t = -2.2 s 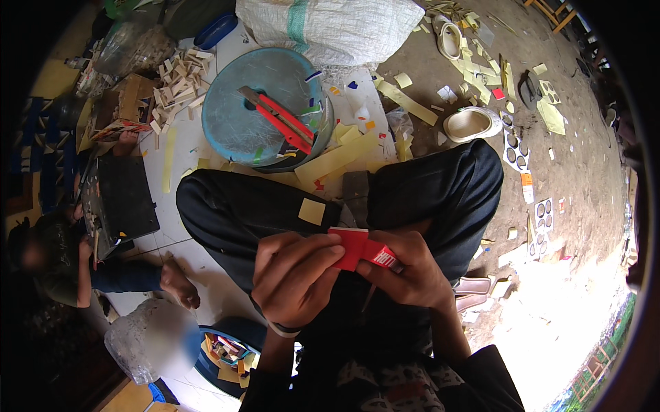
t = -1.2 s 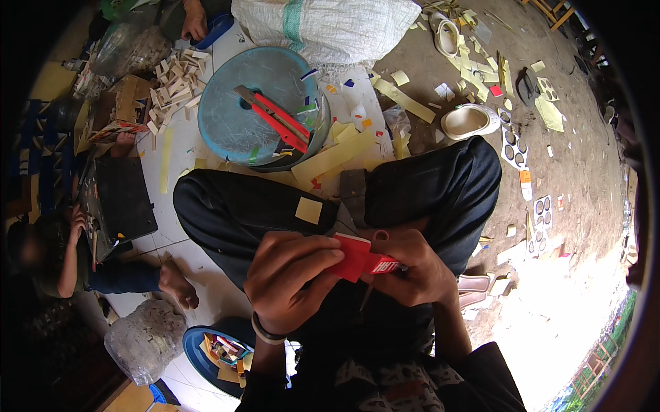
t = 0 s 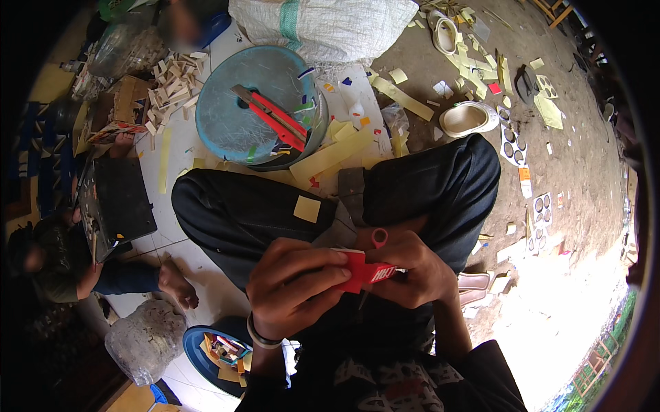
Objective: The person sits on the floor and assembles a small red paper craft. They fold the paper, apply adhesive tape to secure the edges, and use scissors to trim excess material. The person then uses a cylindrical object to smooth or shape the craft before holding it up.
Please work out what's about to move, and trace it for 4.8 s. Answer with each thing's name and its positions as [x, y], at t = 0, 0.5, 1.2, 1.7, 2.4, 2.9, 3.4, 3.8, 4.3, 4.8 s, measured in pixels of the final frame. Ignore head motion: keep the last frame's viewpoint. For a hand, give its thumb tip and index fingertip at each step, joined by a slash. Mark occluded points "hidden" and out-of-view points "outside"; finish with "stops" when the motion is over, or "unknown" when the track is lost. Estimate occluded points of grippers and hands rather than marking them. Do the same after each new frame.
red folded paper craft with white lettering: [364, 270] [365, 277] [376, 292] [366, 287] [365, 292] [367, 299] [371, 289] [366, 290] [366, 284] [369, 278]
left hand: [343, 289]/[346, 271] [344, 296]/[352, 274] [360, 302]/[369, 288] [351, 283]/[355, 265] [338, 302]/[346, 280] [350, 302]/[347, 295] [345, 278]/[342, 271] [357, 292]/[357, 279] [359, 280]/[353, 282] [362, 268]/[357, 267]
right hand: [366, 287]/[353, 268] [364, 294]/[354, 278] [372, 299]/[359, 295] [367, 297]/[355, 290] [367, 304]/[363, 286] [374, 308]/[360, 291] [377, 298]/[377, 289] [368, 301]/[360, 290] [368, 295]/[364, 285] [369, 290]/[363, 279]

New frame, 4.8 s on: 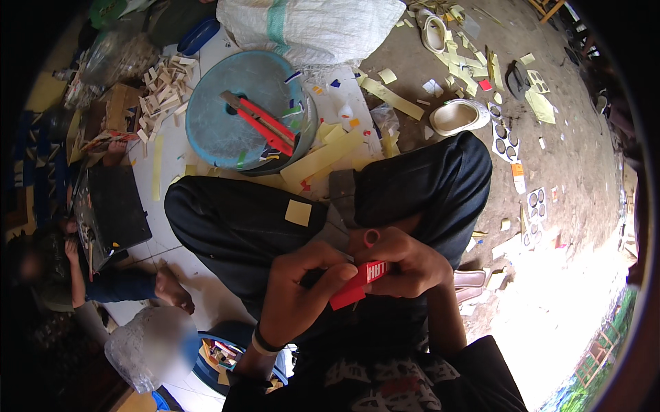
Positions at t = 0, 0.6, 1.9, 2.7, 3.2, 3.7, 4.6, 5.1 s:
red folded paper craft with white lettering: [361, 280] [370, 258] [389, 215] [362, 239] [359, 257] [368, 267] [365, 261] [342, 272]
left hand: [353, 270]/[348, 269] [358, 265]/[359, 253] [280, 232]/[279, 220] [336, 241]/[325, 225] [330, 268]/[315, 260] [330, 275]/[325, 275] [326, 270]/[316, 255] [289, 252]/[297, 257]
right hand: [361, 292]/[355, 281] [367, 277]/[356, 265] [388, 238]/[376, 249] [353, 264]/[337, 251] [360, 282]/[344, 283] [372, 294]/[346, 283] [369, 286]/[343, 275] [337, 294]/[308, 273]

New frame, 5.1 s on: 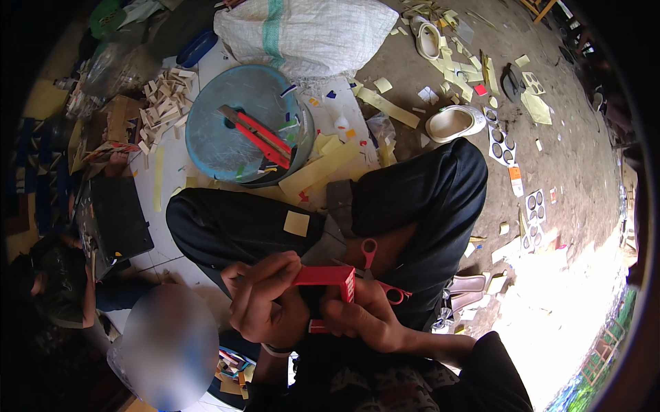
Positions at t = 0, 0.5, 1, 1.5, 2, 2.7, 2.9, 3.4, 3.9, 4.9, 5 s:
red folded paper craft with white lettering: [338, 280] [328, 264] [359, 226] [339, 234] [350, 212] [343, 225] [338, 228] [342, 223] [341, 225] [340, 224] [336, 214]
left hand: [287, 262]/[294, 266] [277, 254]/[281, 258] [292, 253]/[283, 237] [297, 239]/[299, 227] [308, 235]/[297, 209] [329, 232]/[328, 225] [325, 231]/[324, 224] [329, 235]/[329, 225] [323, 243]/[319, 243] [326, 249]/[306, 257] [325, 246]/[302, 254]
right hand: [333, 301]/[306, 282] [314, 294]/[302, 276] [355, 258]/[343, 238] [337, 262]/[329, 251] [358, 232]/[357, 211] [351, 237]/[346, 219] [346, 237]/[341, 221] [353, 235]/[348, 221] [350, 237]/[346, 221] [359, 240]/[343, 219] [356, 229]/[344, 207]

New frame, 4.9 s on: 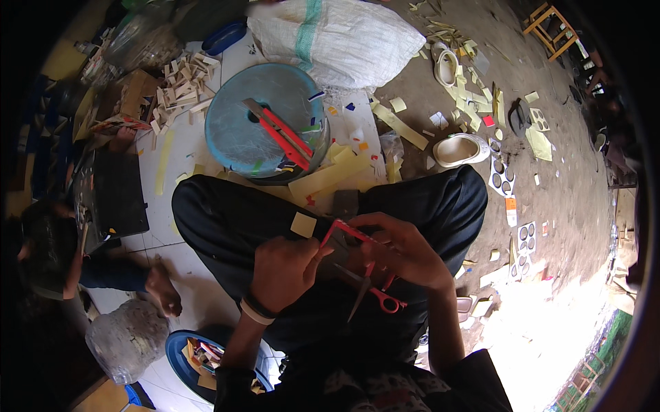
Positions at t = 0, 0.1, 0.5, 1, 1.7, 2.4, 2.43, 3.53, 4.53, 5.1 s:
red folded paper craft with white lettering: [349, 231] [345, 221] [332, 231] [230, 146] [240, 134] [238, 135] [238, 135] [234, 144] [233, 147] [232, 138]
red utility knife: [284, 136] [284, 136] [284, 136] [284, 136] [297, 151] [289, 160] [289, 160] [290, 164] [298, 180] [320, 148]
left hand: [331, 253]/[310, 259] [330, 250]/[307, 256] [324, 248]/[313, 217] [251, 165]/[246, 155] [257, 155]/[247, 142] [258, 152]/[253, 143] [258, 153]/[252, 143] [257, 157]/[252, 147] [256, 156]/[251, 147] [253, 157]/[243, 139]
right hand: [366, 248]/[352, 227] [364, 237]/[354, 215] [346, 239]/[329, 225] [305, 131]/[307, 110] [307, 175]/[304, 150] [309, 195]/[287, 147] [310, 196]/[287, 147] [312, 198]/[288, 148] [315, 208]/[286, 157] [327, 194]/[315, 138]

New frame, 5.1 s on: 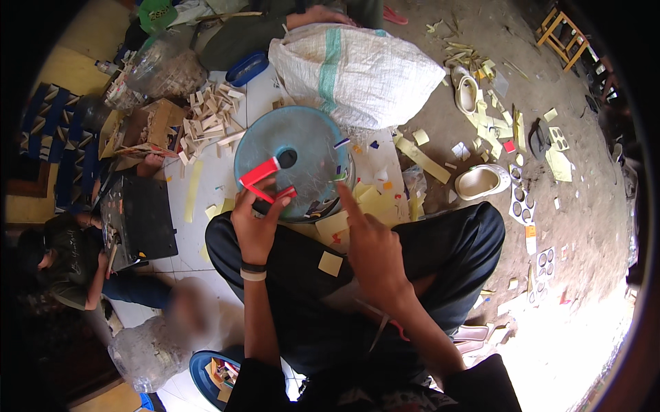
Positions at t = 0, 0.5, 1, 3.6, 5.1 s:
red folded paper craft with white lettering: [261, 180] [271, 190] [281, 196] [280, 169] [277, 170]
red utility knife: [344, 196] [342, 223] [346, 222] [330, 198] [330, 198]
left hand: [281, 199]/[271, 181] [248, 213]/[264, 202] [249, 213]/[258, 188] [296, 185]/[288, 178] [294, 186]/[288, 179]
right hand: [351, 237]/[340, 186] [350, 244]/[339, 203] [349, 246]/[341, 209] [339, 228]/[330, 181] [340, 237]/[330, 181]

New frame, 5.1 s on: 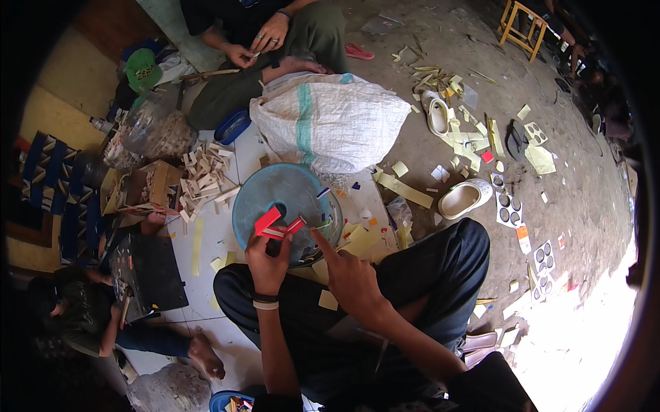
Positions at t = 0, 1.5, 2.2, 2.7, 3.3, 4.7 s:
red utility knife: [321, 242] [316, 249] [334, 246] [323, 240] [324, 246] [320, 242]

